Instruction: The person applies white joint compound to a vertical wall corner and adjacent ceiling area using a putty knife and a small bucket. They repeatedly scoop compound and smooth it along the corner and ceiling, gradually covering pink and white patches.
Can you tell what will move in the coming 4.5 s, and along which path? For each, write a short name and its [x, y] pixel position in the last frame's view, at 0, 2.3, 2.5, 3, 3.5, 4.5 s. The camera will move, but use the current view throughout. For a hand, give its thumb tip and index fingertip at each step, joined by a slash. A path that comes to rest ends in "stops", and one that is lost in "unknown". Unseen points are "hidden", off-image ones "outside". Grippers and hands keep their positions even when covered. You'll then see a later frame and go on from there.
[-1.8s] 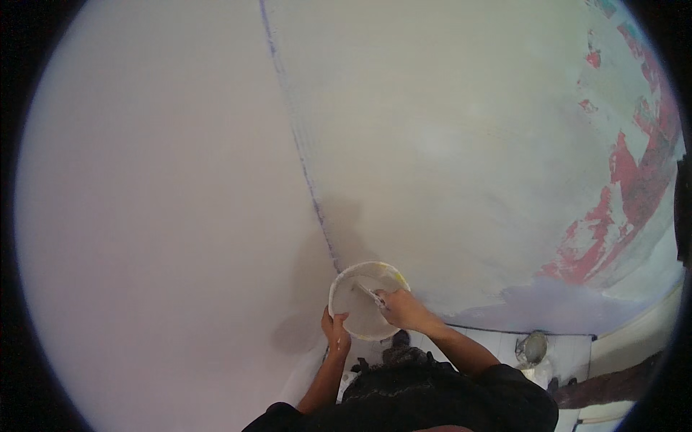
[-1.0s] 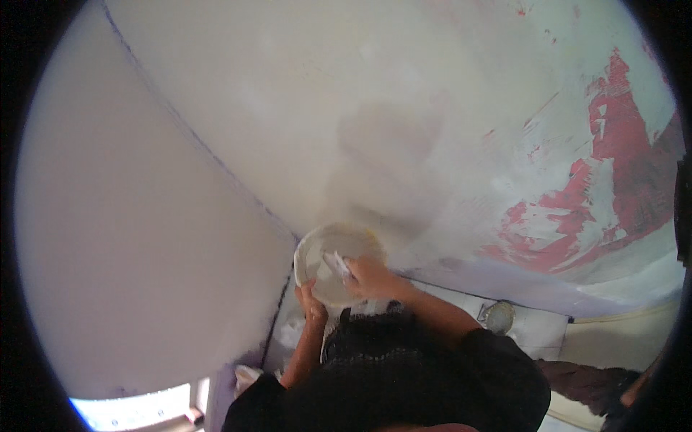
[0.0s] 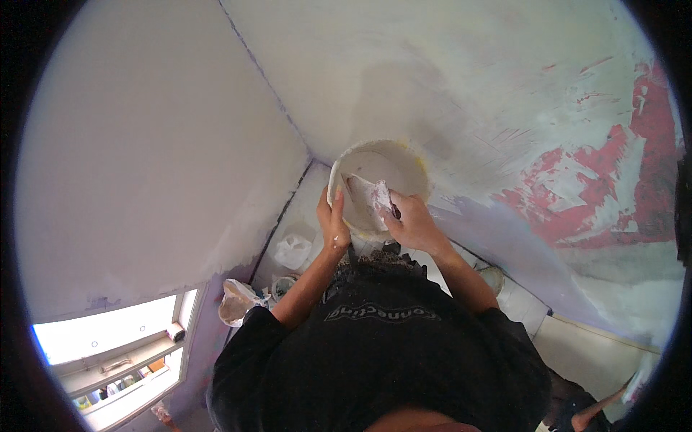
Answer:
small white bucket: [378, 189] [381, 212] [387, 217] [378, 213] [404, 231] [437, 246]
wide compound-covered putty knife: [371, 197] [557, 180] [513, 209] [545, 192] [424, 229] [434, 248]
left hand: [338, 190]/[340, 183] [341, 219]/[349, 215] [350, 221]/[358, 217] [340, 218]/[350, 215] [364, 227]/[371, 216] [408, 237]/[404, 224]
right hand: [383, 207]/[384, 202] [568, 210]/[563, 195] [509, 236]/[515, 228] [545, 209]/[554, 200] [440, 251]/[439, 233] [454, 264]/[443, 250]

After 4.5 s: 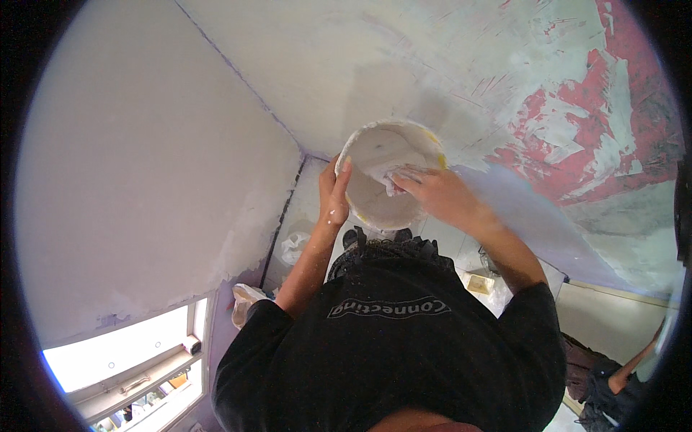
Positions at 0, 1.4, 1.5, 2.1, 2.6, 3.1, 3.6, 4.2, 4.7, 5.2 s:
small white bucket: [390, 175] [350, 170] [349, 170] [331, 166] [311, 151] [337, 144] [332, 156] [336, 151] [363, 166] [389, 172]
wide compound-covered putty knife: [386, 176] [497, 166] [454, 152] [528, 78] [482, 98] [421, 133] [468, 108] [469, 131] [388, 138] [381, 164]
left hand: [348, 163]/[350, 158] [306, 173]/[319, 172] [304, 174]/[318, 174] [289, 165]/[305, 168] [272, 152]/[287, 155] [295, 146]/[309, 150] [296, 156]/[306, 162] [296, 152]/[309, 154] [319, 161]/[329, 159] [349, 164]/[349, 160]
right hand: [415, 192]/[397, 176] [502, 182]/[501, 174] [465, 165]/[468, 161] [532, 116]/[529, 112] [482, 101]/[488, 96] [414, 142]/[417, 139] [471, 108]/[469, 102] [478, 160]/[485, 151] [406, 165]/[401, 148] [402, 181]/[391, 167]

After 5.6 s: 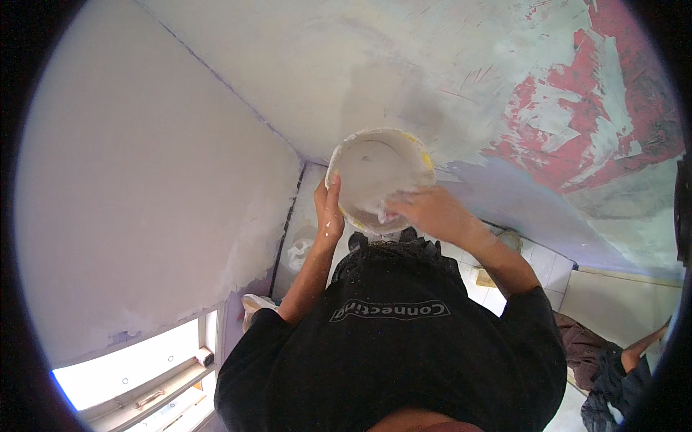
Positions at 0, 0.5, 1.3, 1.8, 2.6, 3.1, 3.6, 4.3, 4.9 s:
small white bucket: [381, 180] [384, 172] [356, 164] [348, 160] [273, 158] [276, 152] [282, 148] [306, 158] [305, 156]
wide compound-covered putty knife: [381, 205] [376, 184] [473, 120] [440, 144] [399, 83] [401, 43] [387, 130] [444, 98] [488, 23]
left hand: [335, 175]/[343, 172] [344, 170]/[347, 165] [314, 166]/[324, 167] [308, 162]/[319, 164] [240, 159]/[254, 160] [243, 155]/[258, 157] [246, 151]/[261, 155] [268, 157]/[282, 160] [264, 158]/[281, 160]
right hand: [408, 216]/[391, 203] [397, 203]/[389, 188] [479, 136]/[483, 133] [444, 154]/[451, 149] [403, 119]/[414, 113] [417, 52]/[421, 44] [381, 138]/[390, 135] [443, 130]/[449, 124] [509, 53]/[507, 47]

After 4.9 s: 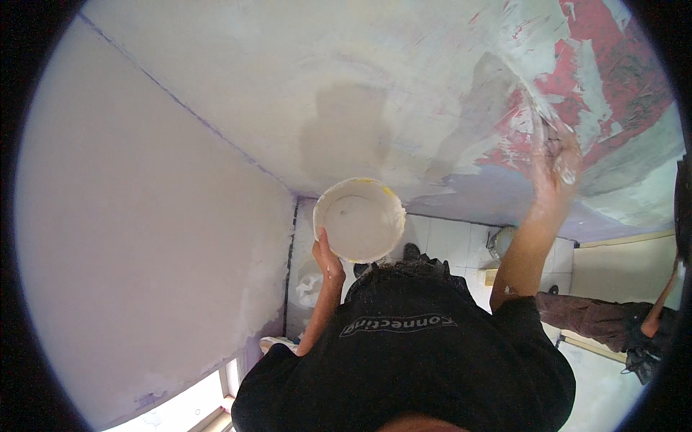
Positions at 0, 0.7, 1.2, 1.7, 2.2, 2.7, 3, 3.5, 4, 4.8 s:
small white bucket: [359, 220] [466, 206] [525, 181] [506, 172] [361, 182] [323, 195] [328, 199] [308, 196] [309, 196] [324, 155]
wide compound-covered putty knife: [536, 102] [465, 192] [540, 186] [520, 167] [435, 135] [405, 167] [439, 121] [394, 154] [481, 63] outside
left hand: [321, 230]/[331, 226] [435, 207]/[430, 200] [511, 179]/[496, 175] [491, 170]/[475, 169] [322, 188]/[330, 190] [286, 200]/[298, 200] [290, 204]/[301, 201] [272, 201]/[285, 201] [272, 200]/[285, 198] [284, 154]/[297, 160]
right hand: [555, 132]/[550, 122] [481, 214]/[473, 199] [550, 198]/[541, 190] [529, 178]/[522, 170] [444, 145]/[446, 147] [415, 184]/[423, 180] [450, 128]/[450, 124] [401, 168]/[410, 161] [515, 94]/[505, 73] outside

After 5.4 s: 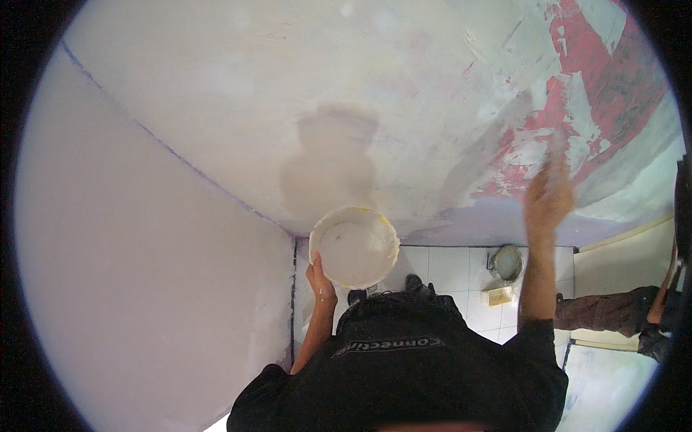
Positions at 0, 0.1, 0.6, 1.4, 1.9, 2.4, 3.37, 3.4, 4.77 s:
small white bucket: [355, 247] [355, 253] [337, 273] [342, 277] [396, 251] [428, 269] [444, 278] [444, 278] [391, 276]
wide compound-covered putty knife: [558, 146] [614, 116] [388, 189] [553, 124] [526, 138] [446, 272] [446, 291] [443, 290] [533, 216]
left hand: [315, 253]/[326, 252] [314, 258]/[326, 256] [297, 282]/[310, 277] [303, 289]/[316, 283] [359, 260]/[366, 258] [390, 281]/[393, 269] [414, 290]/[409, 275] [414, 289]/[408, 274] [357, 289]/[361, 283]
right hand: [545, 161]/[554, 144] [598, 134]/[606, 124] [399, 223]/[396, 191] [521, 165]/[533, 129] [519, 163]/[520, 139] [468, 284]/[460, 273] [468, 298]/[459, 291] [466, 299]/[459, 292] [542, 236]/[533, 221]

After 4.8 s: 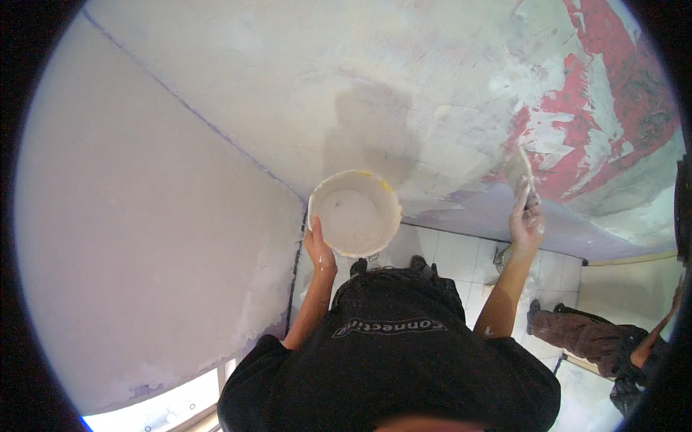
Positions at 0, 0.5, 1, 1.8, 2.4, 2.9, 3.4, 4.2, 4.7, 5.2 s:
small white bucket: [355, 214] [336, 215] [307, 218] [303, 217] [316, 205] [339, 206] [367, 205] [399, 217] [404, 226] [397, 221]
wide compound-covered putty knife: [522, 176] [454, 138] [395, 183] [455, 171] [509, 129] [476, 188] [559, 154] [441, 208] [402, 248] [405, 229]
left hand: [314, 218]/[325, 218] [298, 219]/[310, 219] [271, 222]/[285, 221] [267, 220]/[282, 222] [279, 208]/[293, 209] [299, 209]/[313, 210] [326, 208]/[340, 206] [356, 218]/[364, 212] stops
right hand: [532, 200]/[523, 183] [469, 155]/[469, 141] [403, 200]/[410, 193] [476, 201]/[472, 191] [526, 148]/[524, 141] [485, 198]/[484, 194] [569, 172]/[571, 166] [464, 221]/[461, 211] [416, 264]/[400, 255] [424, 239]/[415, 231]

